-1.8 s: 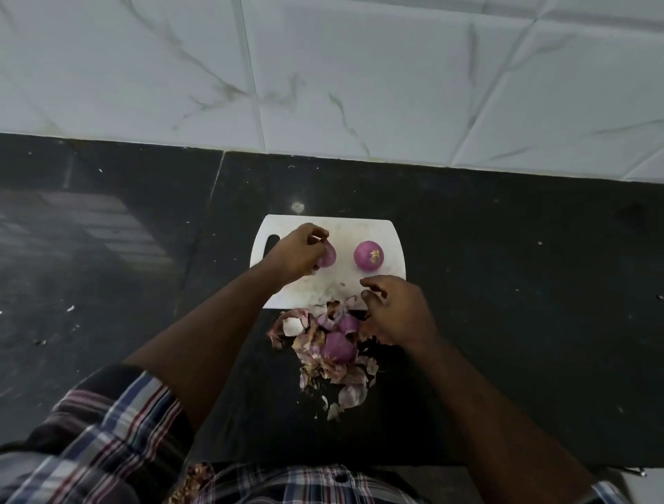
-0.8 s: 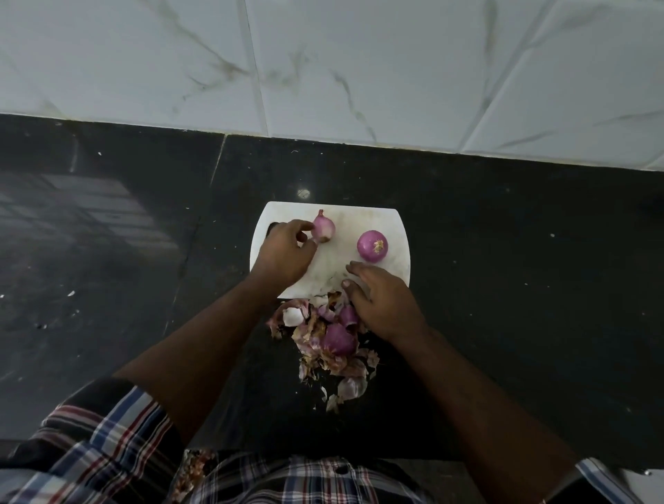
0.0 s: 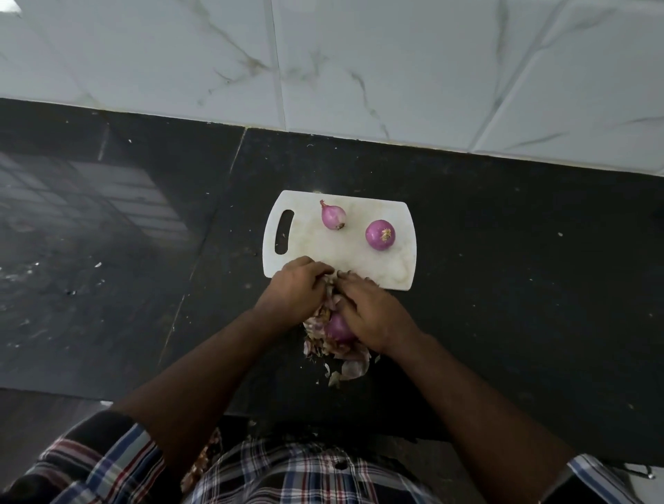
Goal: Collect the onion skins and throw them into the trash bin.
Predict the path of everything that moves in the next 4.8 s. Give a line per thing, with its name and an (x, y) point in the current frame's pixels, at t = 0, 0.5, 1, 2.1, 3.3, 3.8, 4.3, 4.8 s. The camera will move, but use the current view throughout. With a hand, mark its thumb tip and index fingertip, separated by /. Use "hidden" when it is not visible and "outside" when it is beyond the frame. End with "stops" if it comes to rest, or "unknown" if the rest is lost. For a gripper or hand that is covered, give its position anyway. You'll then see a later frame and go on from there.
pile of onion skins: (335, 327) (338, 335) (338, 331) (330, 313) (298, 288) (287, 271) (273, 307) (259, 313)
left hand: (322, 278)/(330, 270) (317, 298)/(317, 271) (323, 363)/(314, 282) (326, 316)/(326, 310) (292, 262)/(321, 276) (286, 256)/(301, 263) (277, 277)/(274, 288) (261, 283)/(257, 297)
right hand: (338, 297)/(334, 275) (350, 306)/(362, 274) (348, 374)/(358, 303) (322, 338)/(329, 305) (293, 283)/(296, 263) (266, 291)/(280, 257) (316, 331)/(342, 304) (311, 308)/(324, 278)

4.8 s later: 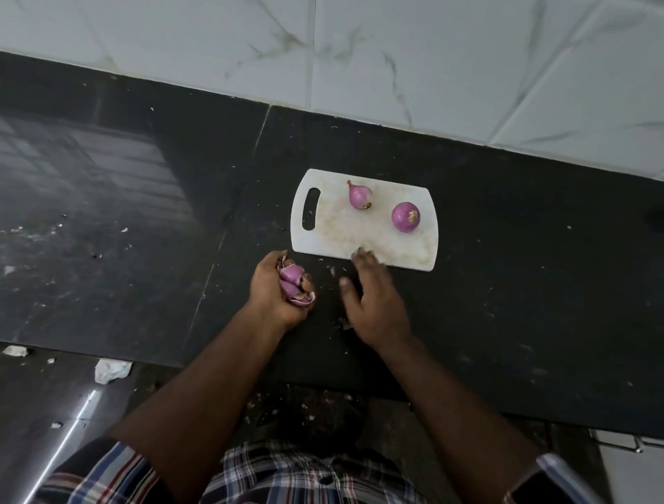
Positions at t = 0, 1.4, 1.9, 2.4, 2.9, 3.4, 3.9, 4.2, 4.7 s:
pile of onion skins: (295, 283) (279, 285) (277, 293) (267, 299) (264, 305) (264, 343) (315, 438) (322, 418) (315, 411)
left hand: (295, 255)/(293, 267) (276, 254)/(274, 269) (274, 262)/(272, 279) (266, 266)/(263, 283) (261, 274)/(260, 289) (256, 307)/(267, 323) (309, 402)/(322, 413) (315, 387)/(335, 396) (302, 377)/(327, 382)
right hand: (344, 280)/(354, 254) (315, 317)/(342, 275) (358, 283)/(366, 266) (352, 283)/(353, 271) (311, 300)/(320, 273) (356, 316)/(358, 295) (335, 296)/(319, 284) (300, 324)/(282, 316) (349, 328)/(334, 317)

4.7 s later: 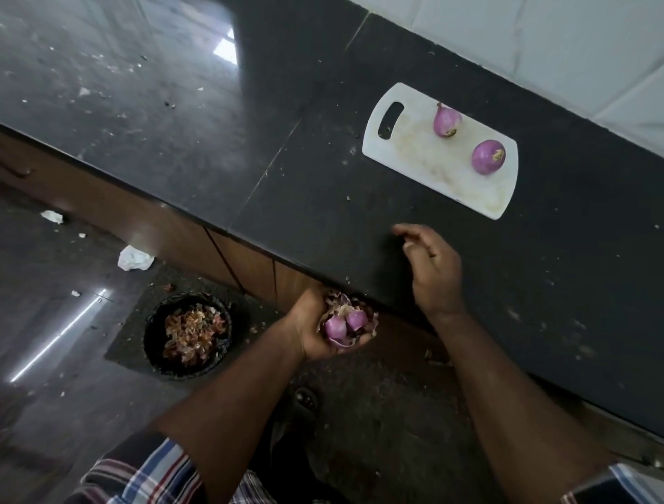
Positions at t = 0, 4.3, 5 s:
left hand: (340, 286)/(365, 298) (370, 174)/(357, 146) (485, 102)/(443, 122)
right hand: (410, 243)/(395, 231) (373, 210)/(392, 153) (469, 155)/(499, 144)

